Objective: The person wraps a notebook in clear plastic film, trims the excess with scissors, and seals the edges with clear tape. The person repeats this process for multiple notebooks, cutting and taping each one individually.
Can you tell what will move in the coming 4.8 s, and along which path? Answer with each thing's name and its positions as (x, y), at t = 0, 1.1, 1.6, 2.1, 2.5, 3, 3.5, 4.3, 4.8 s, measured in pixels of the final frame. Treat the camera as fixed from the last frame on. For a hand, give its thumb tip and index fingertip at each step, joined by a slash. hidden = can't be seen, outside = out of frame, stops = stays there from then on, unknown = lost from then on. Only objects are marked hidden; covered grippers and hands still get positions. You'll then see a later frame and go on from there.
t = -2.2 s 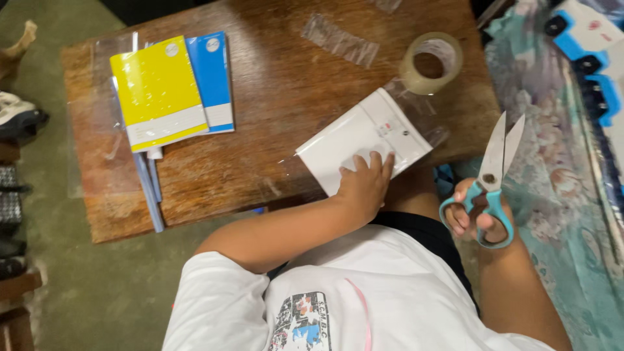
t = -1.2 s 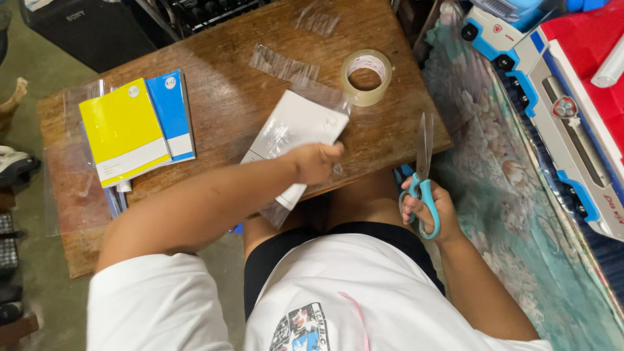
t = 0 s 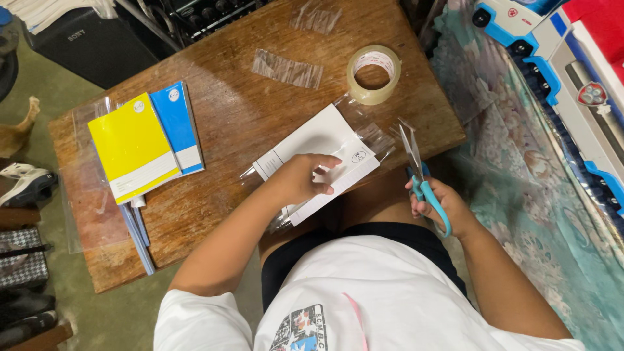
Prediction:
teal-handled scissors: (420, 179) (377, 160) (364, 146) (365, 141) (365, 142) (370, 141) (390, 142) (367, 134) (371, 138)
left hand: (331, 194)/(340, 164) (304, 138)/(324, 128) (300, 140)/(320, 131) (301, 139)/(322, 133) (302, 139)/(322, 131) (301, 138)/(322, 130) (295, 132)/(309, 127) (302, 142)/(320, 134) (301, 142)/(318, 136)
right hand: (417, 206)/(408, 189) (365, 191)/(388, 154) (351, 173)/(375, 137) (352, 167)/(376, 137) (364, 160)/(377, 140) (367, 157)/(378, 143) (374, 167)/(383, 153) (356, 161)/(381, 128) (359, 161)/(381, 132)

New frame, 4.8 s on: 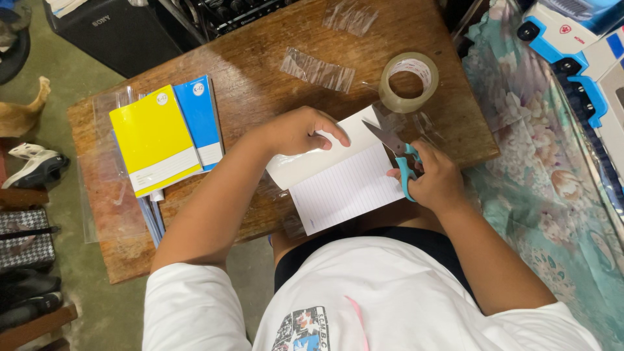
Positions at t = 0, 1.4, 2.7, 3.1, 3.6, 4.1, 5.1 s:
white notebook in clear plastic film: (335, 169) (336, 169) (335, 162) (337, 155) stops
teal-handled scissors: (400, 150) (399, 142) (344, 217) (311, 211) (312, 206) (309, 202) (310, 200)
left hand: (329, 150)/(346, 145) (330, 150)/(349, 145) (297, 152)/(326, 145) (291, 154)/(325, 141) (298, 157)/(333, 143) stops
right hand: (386, 172)/(411, 145) (382, 162)/(411, 141) (353, 250)/(339, 232) (327, 230)/(309, 232) (323, 226)/(308, 224) (313, 220)/(305, 222) (312, 218)/(311, 221)

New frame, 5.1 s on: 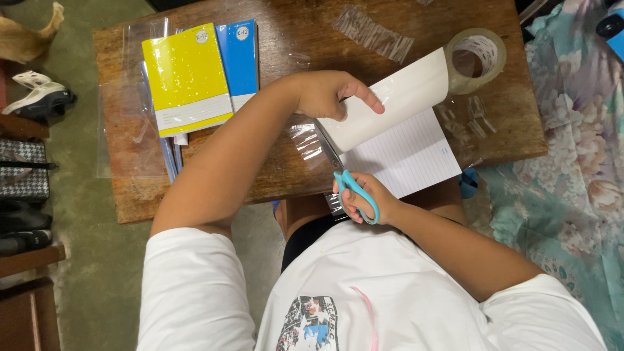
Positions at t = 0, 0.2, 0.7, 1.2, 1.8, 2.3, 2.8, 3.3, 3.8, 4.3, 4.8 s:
white notebook in clear plastic film: (387, 129) (388, 129) (385, 129) (386, 155) (325, 112) (234, 107) (221, 142) (214, 118) (331, 113) (336, 123) (306, 98)
teal-handled scissors: (341, 173) (342, 171) (335, 199) (388, 239) (488, 142) (323, 88) outside (262, 22) (418, 108) (464, 106) (441, 108)
long clear plastic offcut: (373, 34) (373, 34) (373, 34) (373, 34) (373, 34) (373, 34) (373, 34) (265, 66) (257, 41) stops
short clear plastic offcut: outside outside outside outside outside outside outside (311, 19) (311, 9) stops
left hand: (340, 124)/(383, 114) (340, 122)/(383, 115) (331, 114)/(373, 110) (367, 201)/(404, 178) (319, 153)/(333, 122) (238, 144)/(224, 121) (216, 172)/(207, 150) (218, 156)/(201, 131) (325, 165)/(330, 127) (343, 167)/(354, 138) (322, 121)/(316, 87)
right hand: (342, 190)/(337, 195) (342, 189)/(337, 195) (338, 225)/(345, 212) (405, 270)/(401, 235) (470, 168)/(497, 132) (325, 120)/(337, 80) outside (256, 60)/(272, 22) (430, 132)/(436, 100) (478, 130)/(478, 102) (459, 128)/(454, 104)

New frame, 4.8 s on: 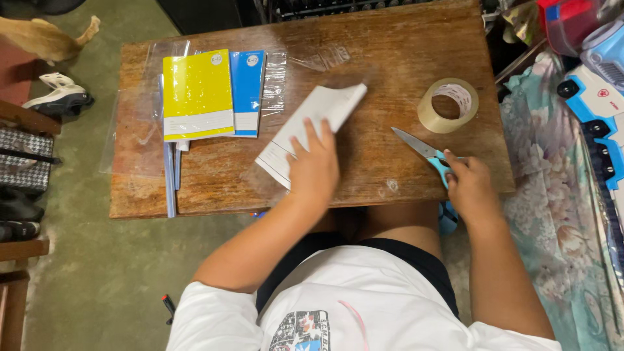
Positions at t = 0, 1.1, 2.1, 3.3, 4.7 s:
white notebook in clear plastic film: (310, 132) (336, 145) (323, 140) (325, 146) (325, 146)
teal-handled scissors: (433, 156) (471, 158) stops
roll of clear tape: (448, 105) (448, 105) (446, 100) (413, 167) (440, 179)
left hand: (323, 154)/(320, 123) (337, 187)/(355, 160) (327, 178)/(332, 161) (373, 181)/(380, 156) (380, 183)/(390, 180)
right hand: (449, 174)/(445, 152) (503, 164)/(485, 148) (446, 134)/(443, 108) (410, 190)/(409, 190) (436, 200)/(430, 204)

